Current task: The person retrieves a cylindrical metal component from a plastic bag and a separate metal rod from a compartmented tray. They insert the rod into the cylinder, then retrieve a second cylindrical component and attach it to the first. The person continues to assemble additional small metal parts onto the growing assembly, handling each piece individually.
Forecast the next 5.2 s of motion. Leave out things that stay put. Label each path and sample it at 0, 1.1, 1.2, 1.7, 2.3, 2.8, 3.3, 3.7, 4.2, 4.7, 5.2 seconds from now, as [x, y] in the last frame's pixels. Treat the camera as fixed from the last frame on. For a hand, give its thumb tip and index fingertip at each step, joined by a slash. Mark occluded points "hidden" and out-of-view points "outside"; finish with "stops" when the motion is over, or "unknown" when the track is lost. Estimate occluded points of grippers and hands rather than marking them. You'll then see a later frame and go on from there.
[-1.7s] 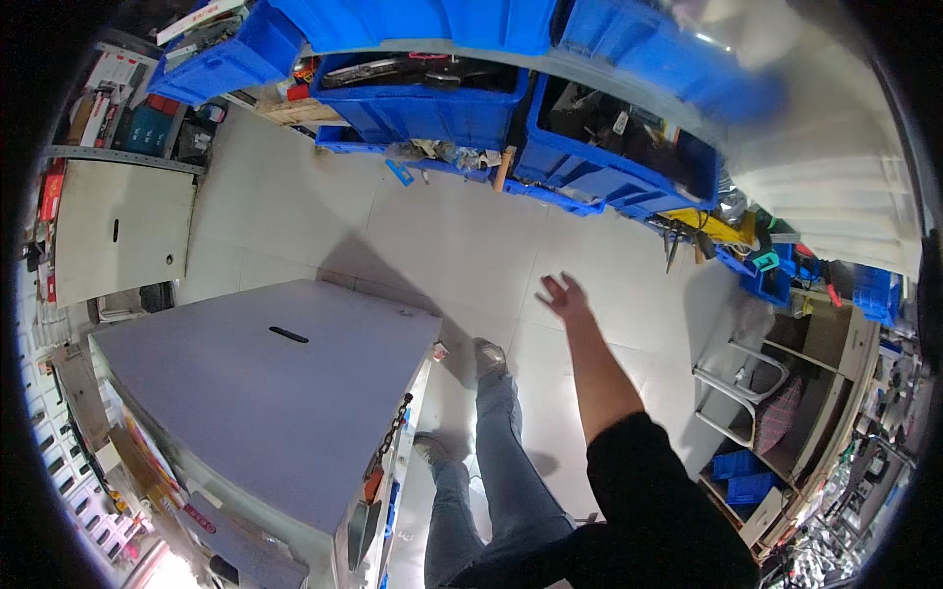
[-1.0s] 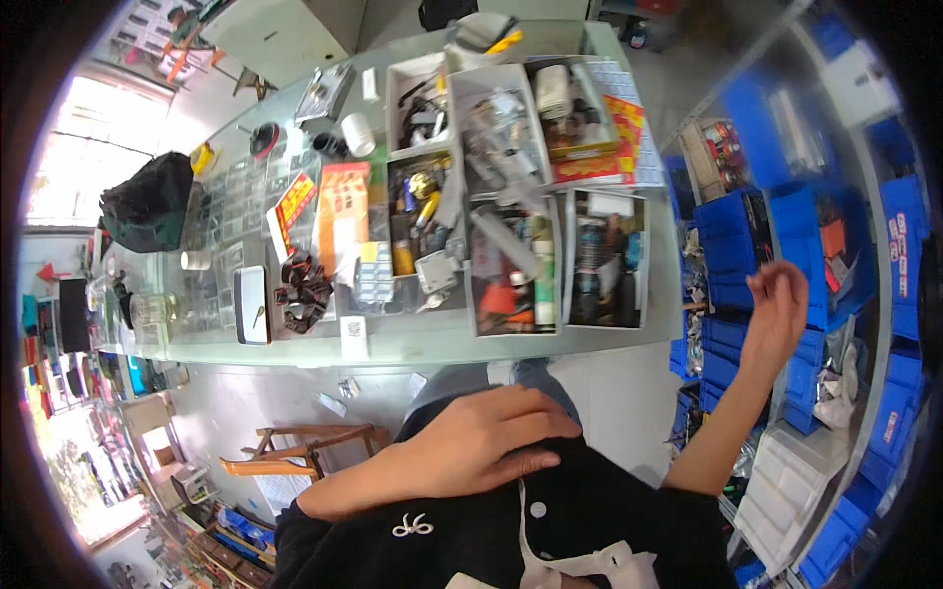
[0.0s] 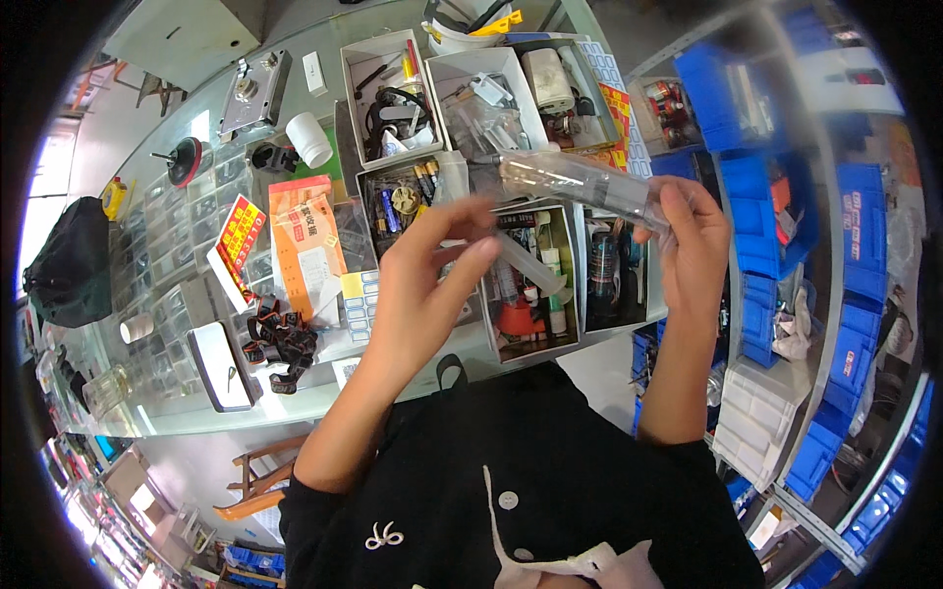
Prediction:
clear plastic bag with lock cylinder: [586, 186] [610, 222] [634, 235] [729, 314] [809, 354] [857, 342] [831, 344] [836, 331] [851, 308] [856, 315] [858, 313]
left hand: [489, 247]/[488, 208] [513, 186]/[491, 163] [519, 181]/[506, 158] [628, 258]/[621, 190] [774, 322]/[789, 295] [838, 327]/[840, 303] [814, 313]/[803, 311] [844, 284]/[813, 296] [826, 305]/[820, 294] [833, 314]/[826, 310] [830, 318]/[824, 312]
right hand: [662, 190]/[647, 182] [634, 265]/[636, 230] [666, 275]/[657, 242] [727, 343]/[733, 302] [773, 353]/[770, 322] [819, 353]/[816, 327] [818, 327]/[814, 311] [799, 327]/[793, 319] [814, 329]/[805, 317] [817, 326]/[817, 317] [820, 327]/[816, 320]

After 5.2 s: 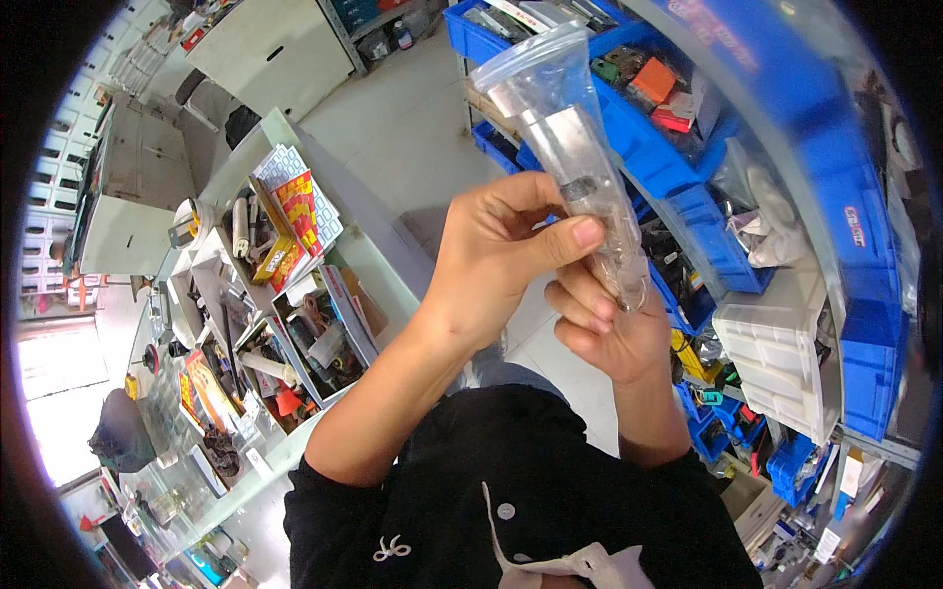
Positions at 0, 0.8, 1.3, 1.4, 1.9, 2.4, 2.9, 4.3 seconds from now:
clear plastic bag with lock cylinder: [572, 162] [752, 142] outside hidden hidden hidden hidden hidden
silver lock cylinder: hidden hidden hidden hidden [197, 325] [205, 308] [214, 292] [234, 280]
left hand: [591, 220]/[590, 215] [544, 299]/[552, 236] [346, 356]/[331, 317] [317, 373]/[298, 338] [303, 427]/[291, 403] [232, 444]/[225, 430] [217, 392]/[220, 377] [242, 380]/[231, 357]
right hand: [641, 239]/[586, 243] [757, 177]/[744, 171] outside unknown

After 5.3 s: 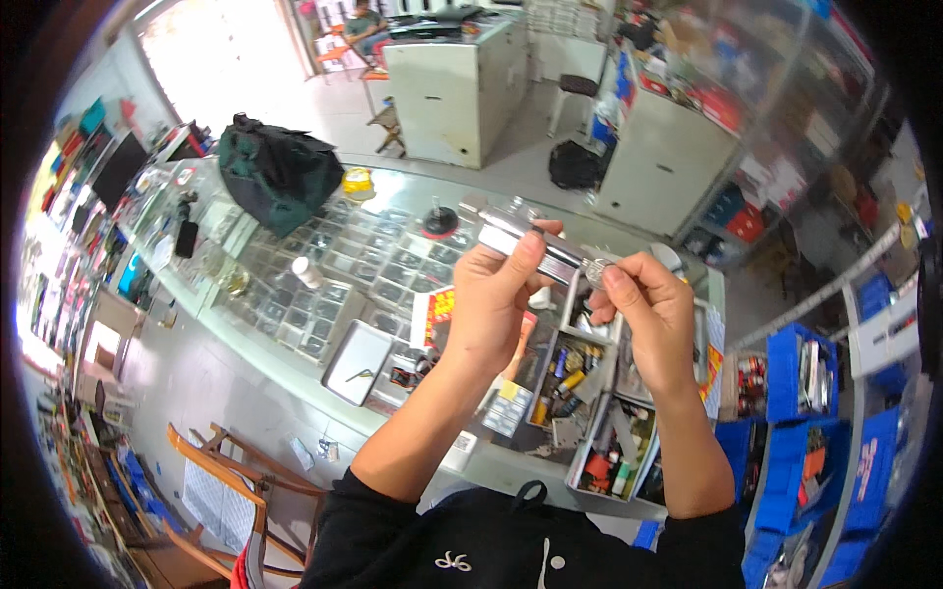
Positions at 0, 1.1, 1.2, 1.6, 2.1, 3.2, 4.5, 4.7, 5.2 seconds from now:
silver lock cylinder with knob: [523, 241] [420, 159] [411, 156] [336, 168] [308, 247] [216, 252] [226, 118] [222, 121] [225, 136]
silver key: [597, 271] [473, 186] [456, 179] [391, 159] [410, 259] [264, 253] [250, 98] [243, 102] [246, 123]
left hand: [531, 234]/[552, 225] [418, 152]/[454, 145] [416, 154]/[440, 154] [347, 169]/[363, 163] [308, 246]/[334, 244] [221, 260]/[238, 246] [219, 113]/[234, 123] [215, 116]/[231, 125] [216, 130]/[230, 143]
right hand: [612, 273]/[603, 284] [505, 175]/[502, 210] [488, 171]/[487, 208] [434, 142]/[439, 181] [427, 245]/[421, 243] [289, 247]/[293, 241] [278, 94]/[290, 98] [274, 105]/[278, 93] [267, 118]/[281, 135]

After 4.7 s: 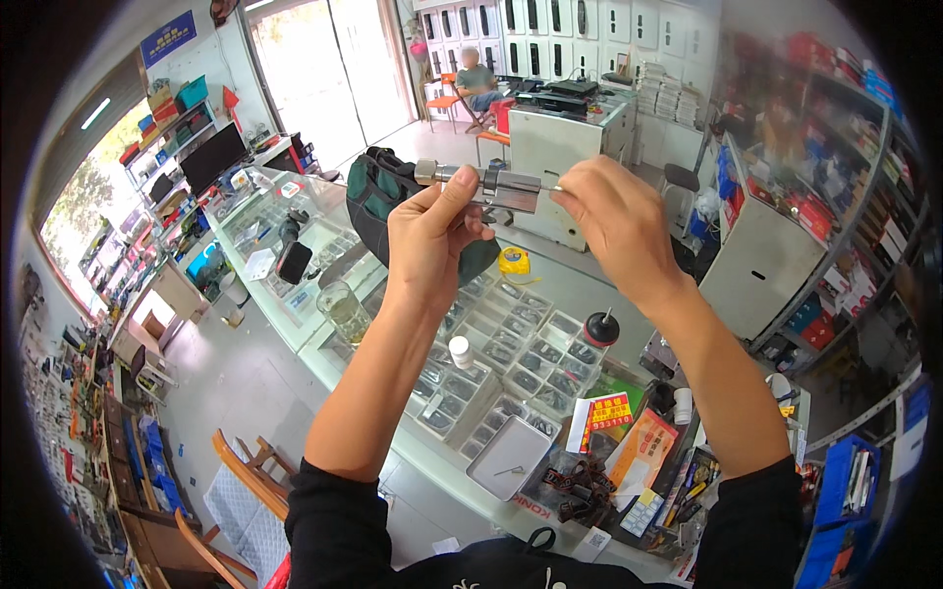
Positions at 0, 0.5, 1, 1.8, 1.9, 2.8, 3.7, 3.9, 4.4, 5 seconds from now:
silver lock cylinder with knob: [480, 184] [478, 205] [484, 226] [339, 142] [342, 139] [556, 293] [403, 177] [421, 184] [426, 186] [432, 200]
silver key: [556, 188] [544, 215] [553, 221] [398, 100] [399, 96] [616, 331] [708, 324] [736, 338] [730, 336] [733, 314]
left hand: [462, 169]/[477, 190] [464, 190]/[474, 213] [489, 222]/[493, 233] [358, 145]/[347, 137] [360, 140]/[348, 132] [563, 310]/[566, 303] [402, 177]/[413, 173] [418, 182]/[432, 180] [418, 185]/[433, 192] [419, 200]/[438, 199]
right hand: [559, 197]/[575, 189] [549, 211]/[549, 233] [566, 228]/[568, 214] [573, 376]/[578, 360] [576, 402]/[581, 389] [612, 350]/[617, 316] [712, 340]/[712, 326] [731, 346]/[740, 337] [729, 350]/[739, 343] [737, 333]/[737, 342]

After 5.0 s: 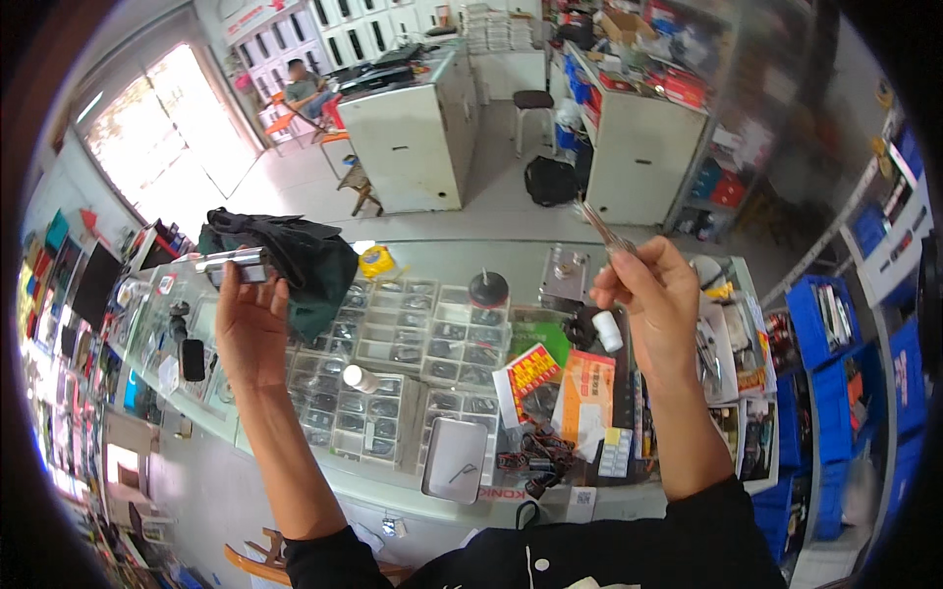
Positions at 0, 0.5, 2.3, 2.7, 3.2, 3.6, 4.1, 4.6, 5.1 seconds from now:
silver lock cylinder with knob: [236, 267] [290, 347] [154, 484] [132, 447] [126, 425] [113, 373] [110, 374] [105, 382] [102, 384]
silver key: [609, 236] [554, 307] [160, 475] [137, 447] [130, 423] [118, 378] [117, 380] [113, 387] [114, 389]
left hand: [224, 273]/[240, 262] [276, 358]/[306, 331] [154, 484]/[158, 481] [132, 450]/[135, 445] [126, 426]/[128, 424] [109, 376]/[118, 369] [106, 375]/[112, 369] [101, 383]/[107, 378] [100, 387]/[103, 381]
right hand: [623, 256]/[628, 265] [569, 334]/[576, 337] [158, 472]/[167, 480] [137, 445]/[139, 453] [129, 421]/[133, 429] [117, 380]/[119, 385] [115, 383]/[118, 385] [113, 389]/[113, 384] [113, 391]/[114, 388]

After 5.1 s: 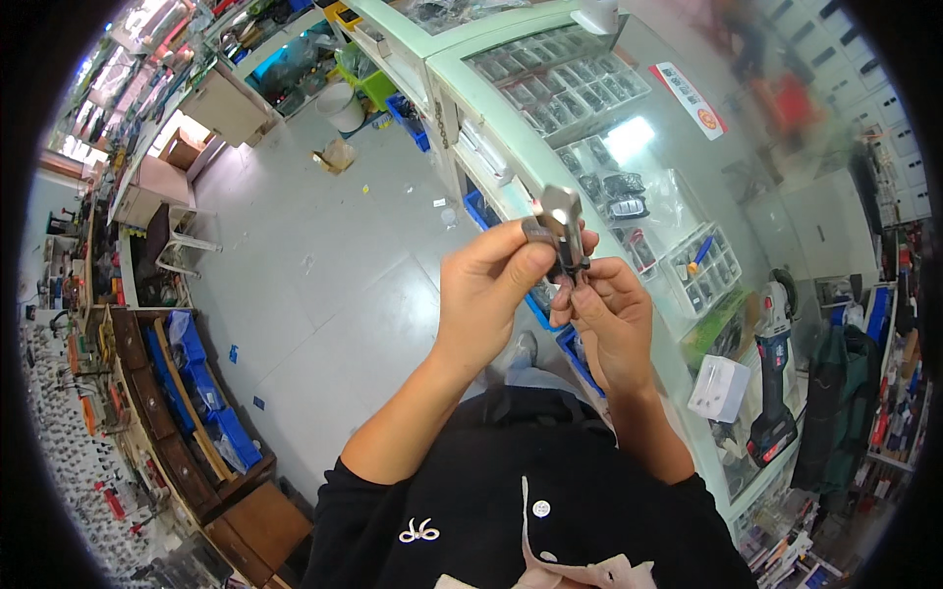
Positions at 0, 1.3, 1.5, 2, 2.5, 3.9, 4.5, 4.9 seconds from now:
silver lock cylinder with knob: [561, 236] [547, 200] [546, 196] [536, 206] [530, 206] [602, 122] [589, 137] [585, 148]
silver key: [579, 280] [600, 259] [598, 253] [596, 263] [594, 251] [660, 229] [677, 211] [675, 217]
left hand: [549, 245]/[569, 221] [522, 185]/[554, 190] [535, 193]/[549, 195] [526, 200]/[542, 200] [524, 203]/[542, 203] [574, 100]/[617, 118] [574, 120]/[595, 131] [570, 135]/[592, 145]
right hand: [578, 289]/[577, 272] [610, 246]/[612, 293] [612, 246]/[600, 293] [589, 270]/[579, 277] [583, 258]/[592, 238] [664, 249]/[652, 274] [683, 248]/[707, 225] [683, 253]/[704, 231]

